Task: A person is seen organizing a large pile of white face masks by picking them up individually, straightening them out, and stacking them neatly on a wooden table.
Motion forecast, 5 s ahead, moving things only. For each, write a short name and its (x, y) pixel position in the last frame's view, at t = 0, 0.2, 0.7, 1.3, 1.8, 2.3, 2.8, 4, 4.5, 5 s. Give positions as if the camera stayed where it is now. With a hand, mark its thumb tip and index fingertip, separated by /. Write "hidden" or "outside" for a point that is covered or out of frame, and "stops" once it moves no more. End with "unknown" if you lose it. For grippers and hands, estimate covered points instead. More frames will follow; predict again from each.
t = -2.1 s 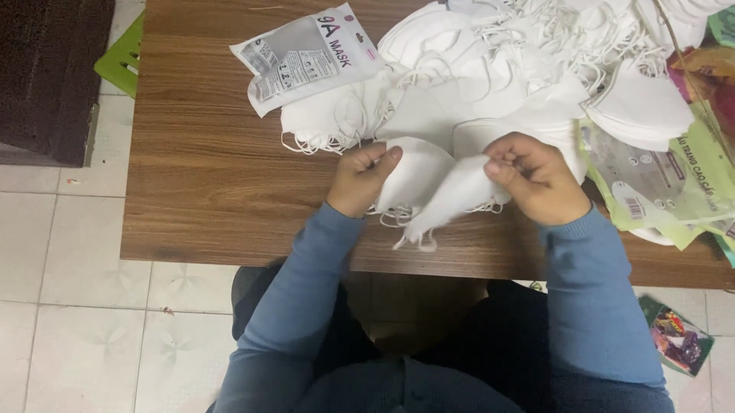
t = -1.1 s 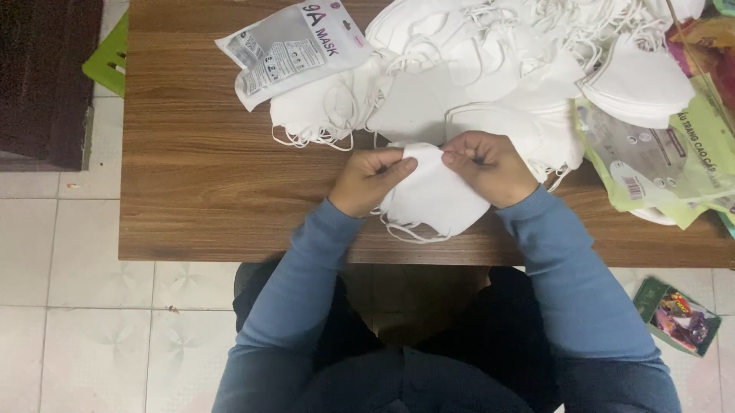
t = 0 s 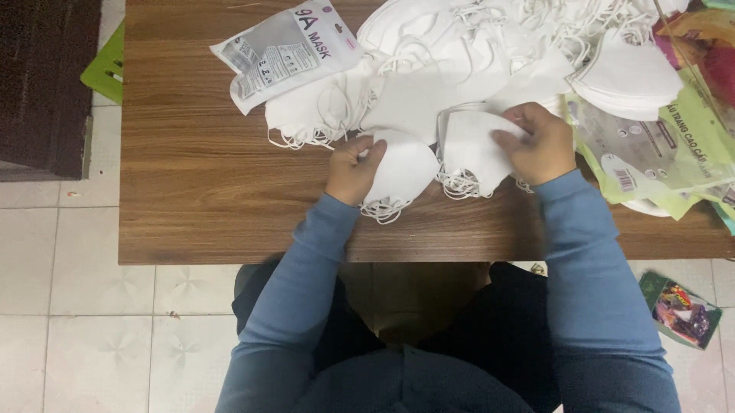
stack of white folded masks: (400, 170) (401, 169) (389, 169) (397, 168) (399, 165) (390, 168) (393, 164) (358, 142) (391, 162) (373, 151)
white folded mask: (478, 145) (478, 153) (445, 163) (455, 193) (456, 183) (420, 171) (407, 167) hidden hidden hidden
white folded mask: hidden hidden hidden hidden hidden hidden hidden (424, 135) (405, 165) (376, 152)
left hand: (378, 140)/(381, 142) (380, 141)/(382, 143) (381, 141)/(386, 145) (375, 139)/(380, 142) (378, 140)/(381, 144) (383, 139)/(389, 143) (385, 140)/(386, 141) (341, 121)/(343, 121) (375, 136)/(379, 138) (360, 129)/(353, 128)
right hand: (497, 135)/(504, 118) (507, 132)/(495, 118) (468, 143)/(460, 142) (489, 184)/(468, 185) (482, 195)/(470, 187) (435, 155)/(432, 152) (420, 146)/(419, 144) (445, 110)/(448, 104) (410, 141)/(415, 138) (411, 130)/(418, 121)

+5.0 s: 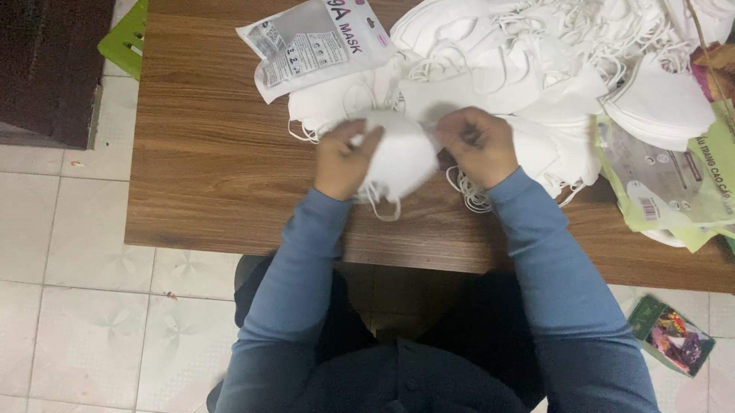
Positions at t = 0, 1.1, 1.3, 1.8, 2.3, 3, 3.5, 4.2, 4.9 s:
stack of white folded masks: (395, 155) (371, 131) (378, 135) (415, 165) (414, 168) (418, 172) (419, 166) (409, 153) (405, 150)
loose bunch of white masks: (465, 94) (487, 86) (492, 105) (499, 99) stops
white folded mask: hidden hidden hidden (483, 99) (491, 100) (442, 140) (433, 165) hidden hidden
white folded mask: hidden hidden hidden hidden hidden hidden hidden (478, 98) (463, 125)
left hand: (384, 132)/(377, 129) (338, 111)/(339, 104) (347, 116)/(350, 109) (396, 144)/(396, 139) (400, 146)/(399, 139) (414, 141)/(419, 139) (399, 130)/(408, 130) (389, 125)/(390, 119) (383, 126)/(383, 111)
right hand: (436, 136)/(443, 127) (527, 112)/(522, 96) (559, 117)/(556, 99) (499, 117)/(531, 70) (529, 109)/(555, 60) (427, 156)/(459, 83) (428, 169)/(439, 143) (475, 114)/(488, 101) (473, 130)/(480, 93)

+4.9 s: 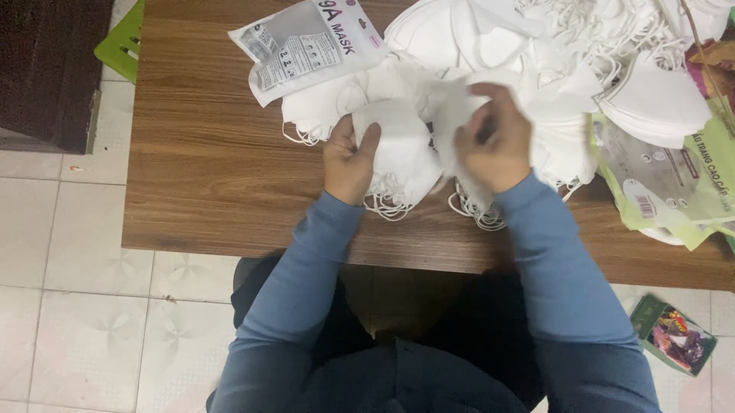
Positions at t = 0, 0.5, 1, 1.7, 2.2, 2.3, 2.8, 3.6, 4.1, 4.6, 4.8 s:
stack of white folded masks: (397, 151) (405, 160) (415, 165) (415, 162) (378, 134) (376, 136) (381, 136) (398, 152) (408, 159) (398, 153) (399, 150)
white folded mask: (455, 126) (421, 158) (421, 169) hidden hidden hidden hidden hidden hidden hidden hidden
white folded mask: hidden hidden hidden hidden (472, 103) (472, 103) (469, 107) (416, 149) (413, 162) hidden hidden
left hand: (375, 128)/(375, 113) (396, 131)/(401, 128) (398, 134)/(406, 130) (401, 148)/(398, 110) (359, 122)/(361, 102) (361, 121)/(362, 105) (367, 123)/(370, 108) (387, 132)/(394, 132) (390, 129)/(397, 136) (374, 127)/(378, 124) (372, 127)/(376, 121)
right hand: (465, 130)/(471, 94) (414, 144)/(436, 106) (429, 137)/(437, 130) (417, 150)/(430, 130) (491, 124)/(526, 91) (498, 124)/(525, 93) (498, 123)/(516, 96) (428, 132)/(445, 88) (439, 131)/(442, 125) (490, 115)/(522, 63) (491, 114)/(515, 64)

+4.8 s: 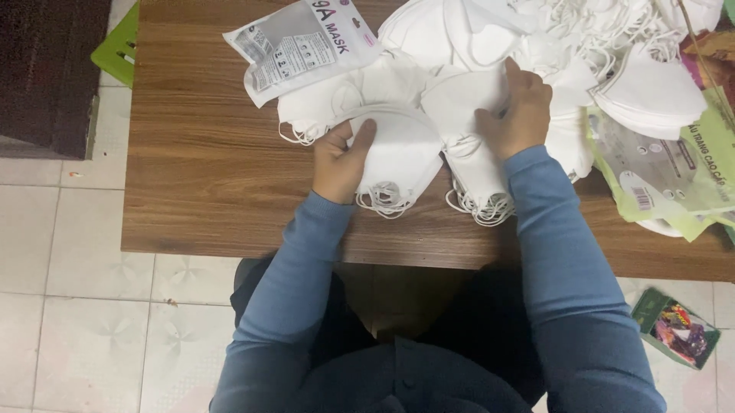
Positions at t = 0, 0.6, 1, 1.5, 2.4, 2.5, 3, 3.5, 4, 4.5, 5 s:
stack of white folded masks: (395, 149) (384, 145) (399, 161) (405, 157) (416, 170) (413, 170) (392, 144) (389, 144) (397, 163) (408, 169) (413, 171)
white folded mask: (466, 99) (457, 101) (413, 159) (414, 155) (425, 175) (423, 175) hidden hidden hidden hidden hidden
white folded mask: hidden hidden hidden hidden hidden hidden (463, 102) (453, 114) (409, 165) (417, 171) (422, 176)
left hand: (368, 127)/(372, 120) (364, 124)/(363, 116) (397, 138)/(403, 139) (389, 133)/(400, 137) (400, 142)/(409, 151) (400, 142)/(408, 148) (366, 124)/(369, 119) (367, 123)/(369, 118) (398, 142)/(402, 138) (401, 144)/(408, 145) (410, 154)/(413, 151)
right hand: (487, 112)/(509, 61) (471, 115)/(482, 75) (418, 157)/(415, 114) (438, 126)/(438, 121) (431, 141)/(433, 138) (429, 140)/(431, 137) (472, 123)/(500, 71) (486, 110)/(485, 81) (427, 155)/(415, 133) (426, 145)/(426, 133) (425, 145)/(433, 130)

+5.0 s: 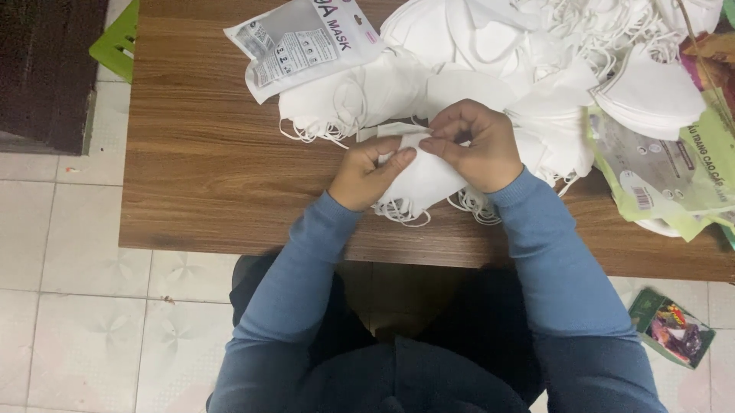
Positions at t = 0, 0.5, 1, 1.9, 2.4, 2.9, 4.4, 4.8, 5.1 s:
stack of white folded masks: (413, 170) (399, 147) (398, 148) (402, 164) (404, 155) (412, 160) (387, 136) (386, 136) (394, 150)
white folded mask: hidden (461, 99) (458, 104) (418, 162) (426, 162) (423, 167) hidden hidden hidden
white folded mask: hidden hidden hidden hidden hidden hidden (461, 109) (465, 104) (405, 148)
left hand: (411, 152)/(414, 149) (379, 129)/(374, 122) (378, 129)/(368, 122) (399, 136)/(408, 135) (386, 128)/(395, 129) (397, 135)/(401, 135) (364, 113)/(368, 109) (368, 120)/(366, 109) (392, 127)/(395, 123)
right hand: (426, 143)/(435, 128) (472, 121)/(493, 75) (478, 116)/(486, 96) (413, 146)/(414, 121) (443, 131)/(446, 124) (435, 133)/(437, 129) (469, 124)/(493, 105) (485, 102)/(484, 78) (419, 162)/(414, 122)

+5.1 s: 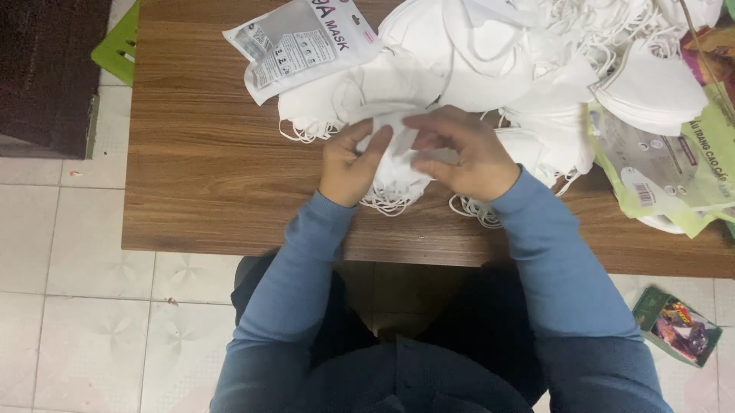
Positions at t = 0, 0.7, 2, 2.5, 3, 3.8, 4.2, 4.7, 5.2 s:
stack of white folded masks: (390, 149) (412, 165) (342, 108) (406, 152) (399, 149) (389, 132) (398, 126) (405, 136) (397, 135)
white folded mask: (402, 147) (424, 172) hidden hidden hidden hidden hidden hidden hidden
small stack of white masks: hidden hidden hidden (482, 111) (477, 104) (406, 118) (405, 121) (409, 131) hidden
left hand: (389, 127)/(391, 122) (398, 135)/(404, 137) (302, 95)/(309, 89) (380, 122)/(381, 126) (386, 127)/(379, 120) (354, 108)/(363, 102) (371, 118)/(369, 104) (390, 145)/(395, 115) (381, 139)/(387, 116)
right hand: (415, 161)/(410, 121) (429, 139)/(433, 135) (404, 169)/(415, 148) (498, 121)/(518, 93) (494, 111)/(504, 94) (420, 129)/(433, 112) (419, 127)/(439, 96) (432, 132)/(434, 100) (486, 125)/(513, 83)

